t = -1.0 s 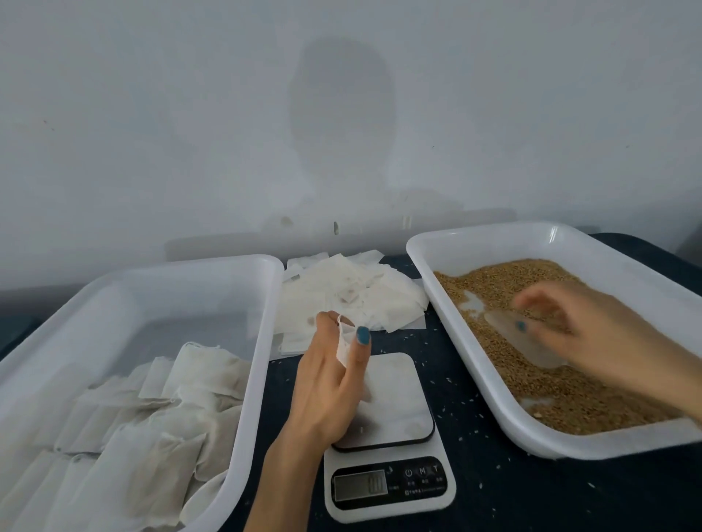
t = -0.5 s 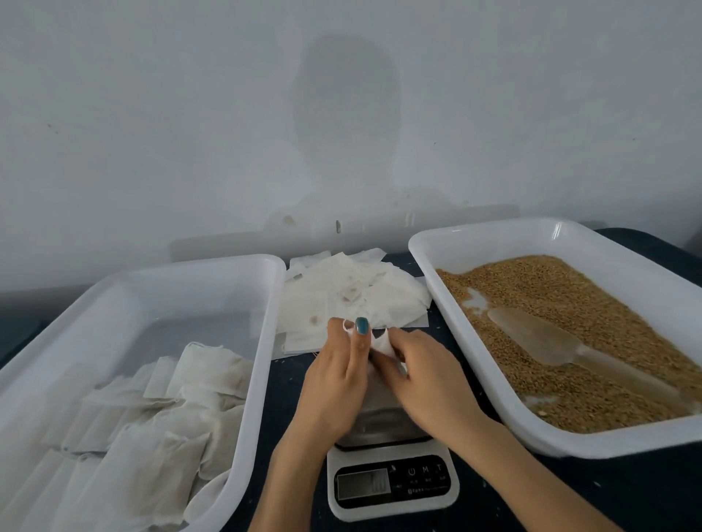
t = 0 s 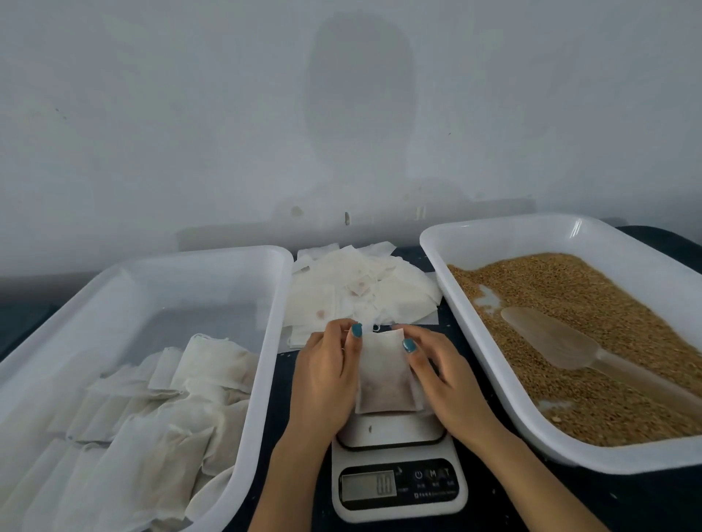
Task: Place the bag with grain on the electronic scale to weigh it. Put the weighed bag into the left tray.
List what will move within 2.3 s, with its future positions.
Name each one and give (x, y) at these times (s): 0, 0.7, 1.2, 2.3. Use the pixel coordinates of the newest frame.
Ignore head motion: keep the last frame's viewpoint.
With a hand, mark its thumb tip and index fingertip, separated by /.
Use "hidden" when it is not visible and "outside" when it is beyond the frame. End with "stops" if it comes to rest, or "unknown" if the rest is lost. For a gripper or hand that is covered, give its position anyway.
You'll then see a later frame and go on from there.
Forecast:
small white bag of grain: (386, 372) (386, 372) (387, 363) (233, 348)
left hand: (356, 329)/(360, 327) (352, 334)/(351, 323) (385, 355)/(379, 339) (226, 347)/(197, 342)
right hand: (406, 346)/(393, 327) (422, 339)/(417, 310) (396, 345)/(405, 314) (249, 332)/(222, 331)

